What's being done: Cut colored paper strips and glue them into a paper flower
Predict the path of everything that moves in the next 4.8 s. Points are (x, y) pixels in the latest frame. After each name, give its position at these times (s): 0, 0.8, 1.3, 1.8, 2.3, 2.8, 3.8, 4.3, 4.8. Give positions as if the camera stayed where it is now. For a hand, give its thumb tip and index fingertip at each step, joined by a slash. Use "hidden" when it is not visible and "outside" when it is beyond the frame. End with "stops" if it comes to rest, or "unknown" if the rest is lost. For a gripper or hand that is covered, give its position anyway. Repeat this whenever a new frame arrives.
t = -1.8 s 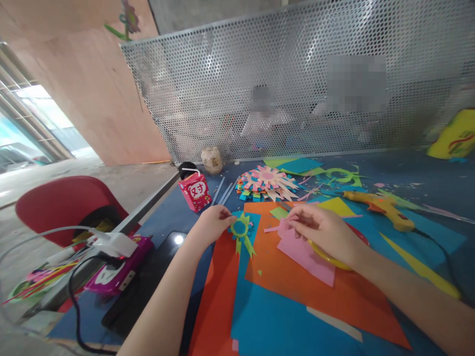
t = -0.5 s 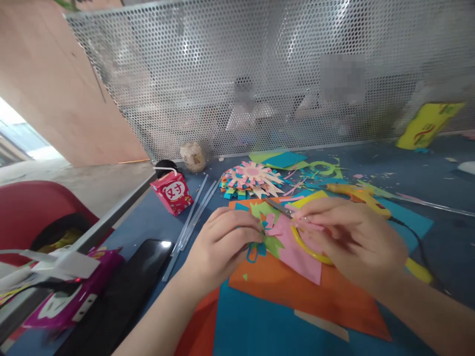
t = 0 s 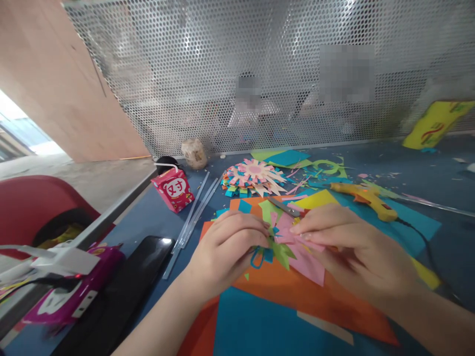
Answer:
small green and blue paper flower: (269, 241) (266, 239) (263, 238) (259, 228) (261, 228) (259, 226) (268, 244) (270, 246) (272, 248)
small pink paper strip: (298, 238) (291, 237) (283, 238) (285, 212) (283, 211) (286, 221) (276, 227) stops
left hand: (261, 244)/(273, 251) (254, 238)/(268, 243) (259, 240)/(266, 241) (270, 232)/(254, 214) (272, 234)/(255, 211) (262, 230)/(256, 215) (256, 243)/(270, 244) (258, 247)/(269, 246) (258, 249)/(268, 246)
right hand: (309, 235)/(304, 251) (300, 241)/(295, 248) (303, 245)/(296, 253) (287, 224)/(300, 199) (284, 223)/(290, 204) (284, 224)/(289, 205) (286, 246)/(278, 236) (288, 245)/(280, 239) (291, 248)/(281, 248)

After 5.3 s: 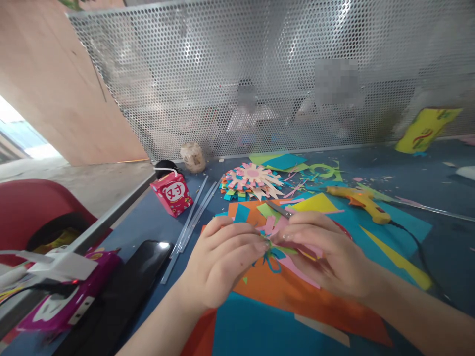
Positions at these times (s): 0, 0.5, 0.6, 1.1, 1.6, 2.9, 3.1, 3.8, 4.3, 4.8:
small green and blue paper flower: (269, 250) (245, 216) (245, 216) (259, 228) (257, 227) (261, 233) (258, 230) (253, 226) (254, 228) (255, 229)
small pink paper strip: (278, 230) (263, 198) (263, 198) (282, 211) (274, 227) (274, 224) (270, 220) (265, 216) stops
yellow hot glue gun: (361, 200) (361, 200) (361, 200) (361, 200) (361, 200) (354, 191) (360, 169) (338, 186) (328, 191) (328, 191)
left hand: (254, 251)/(265, 252) (253, 220)/(236, 207) (252, 217)/(235, 206) (265, 234)/(256, 218) (253, 229)/(257, 234) (252, 229)/(254, 239) (252, 226)/(251, 238) (234, 227)/(245, 243) (235, 227)/(248, 241) (237, 227)/(250, 238)
right hand: (289, 249)/(276, 242) (289, 218)/(290, 207) (287, 218)/(286, 209) (288, 215)/(282, 222) (285, 224)/(289, 229) (346, 187)/(353, 198) (354, 178)/(365, 183) (332, 203)/(357, 204) (330, 210)/(346, 208) (329, 211)/(336, 196)

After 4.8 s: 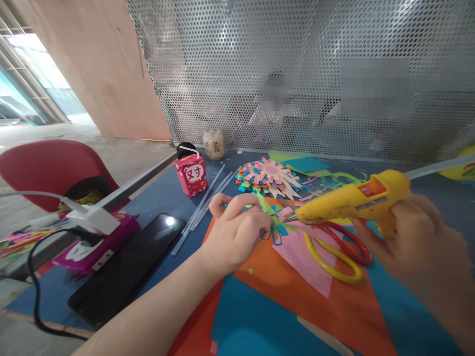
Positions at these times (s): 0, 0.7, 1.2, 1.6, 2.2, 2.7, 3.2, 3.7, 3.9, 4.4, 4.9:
small green and blue paper flower: (272, 222) (273, 222) (271, 220) (269, 219) (271, 219) (272, 220) (271, 218) (270, 217) (266, 213) (255, 201) (258, 206)
small pink paper strip: (285, 213) (285, 213) (283, 211) (281, 210) (282, 210) (283, 211) (281, 209) (279, 208) (275, 203) hidden hidden
yellow hot glue gun: (361, 199) (362, 198) (365, 197) (372, 196) (361, 200) (355, 200) (355, 200) (356, 199) (355, 199) (396, 181) hidden
left hand: (254, 216)/(266, 229) (254, 215)/(266, 228) (253, 214)/(265, 226) (251, 212)/(261, 225) (254, 213)/(265, 225) (256, 214)/(266, 225) (256, 212)/(265, 223) (256, 211)/(263, 220) (251, 209)/(258, 215) (245, 203)/(249, 204) (250, 206)/(247, 203)
right hand: (356, 221)/(368, 206) (359, 220)/(366, 201) (362, 219)/(370, 195) (367, 217)/(376, 194) (364, 219)/(371, 192) (358, 216)/(369, 188) (362, 216)/(367, 196) (363, 216)/(368, 198) (363, 214)/(365, 197) (387, 196)/(409, 200) unknown

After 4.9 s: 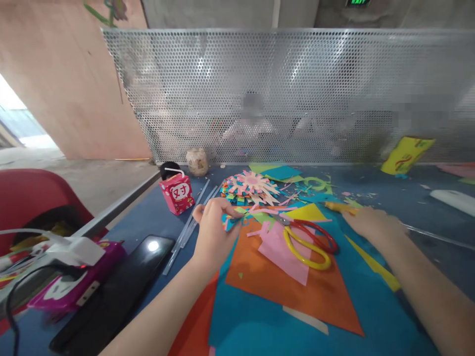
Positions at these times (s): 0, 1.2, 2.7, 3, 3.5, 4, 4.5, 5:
small green and blue paper flower: (241, 216) (254, 229) (258, 233) (258, 233) stops
left hand: (235, 217)/(232, 214) (249, 228)/(249, 231) (254, 230)/(254, 234) (250, 230)/(254, 234) (252, 230)/(253, 233) (248, 231)/(254, 237) stops

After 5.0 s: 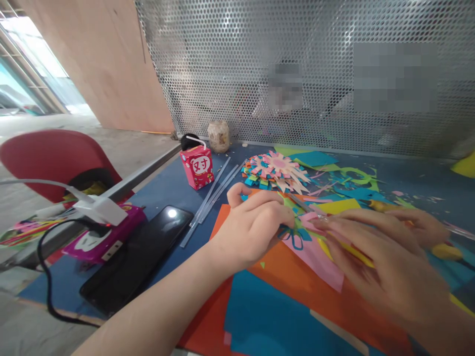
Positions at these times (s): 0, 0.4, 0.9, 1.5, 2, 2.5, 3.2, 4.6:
small green and blue paper flower: (295, 227) (296, 228) (297, 228) (297, 227) (285, 215) (297, 230) (298, 233) (295, 231)
left hand: (283, 219)/(288, 228) (283, 218)/(289, 227) (283, 218)/(288, 228) (275, 217)/(286, 226) (290, 221)/(276, 207) (311, 235)/(283, 208) (309, 241)/(285, 210) (307, 238)/(284, 208)
right hand: (331, 236)/(315, 225) (331, 238)/(315, 227) (329, 236)/(313, 227) (331, 242)/(315, 232) (330, 227)/(325, 216) (331, 218)/(326, 203) (323, 220)/(325, 202) (323, 218)/(319, 205)

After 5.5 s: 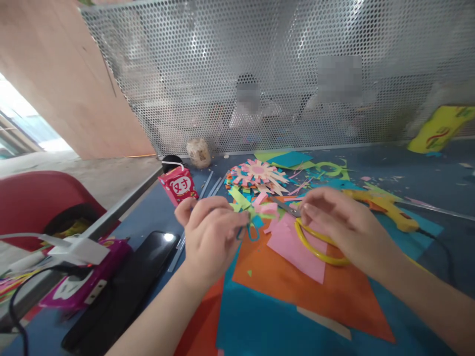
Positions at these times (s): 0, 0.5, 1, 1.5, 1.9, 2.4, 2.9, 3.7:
small green and blue paper flower: (249, 215) (264, 227) (266, 228) (270, 229) (271, 229) (271, 229) (271, 229) (266, 225)
small pink paper strip: (267, 209) (283, 222) (283, 223) (286, 225) (286, 225) (286, 224) (287, 224) (283, 220)
left hand: (243, 219)/(245, 224) (259, 252)/(264, 270) (262, 253)/(270, 275) (270, 261)/(280, 274) (270, 262)/(280, 278) (271, 261)/(280, 279) (272, 259)/(278, 271) (267, 249)/(272, 258)
right hand: (300, 206)/(298, 211) (285, 227)/(299, 246) (281, 229)/(291, 242) (280, 234)/(284, 240) (280, 234)/(284, 240) (280, 236)/(284, 242) (280, 235)/(286, 244) (279, 230)/(295, 244)

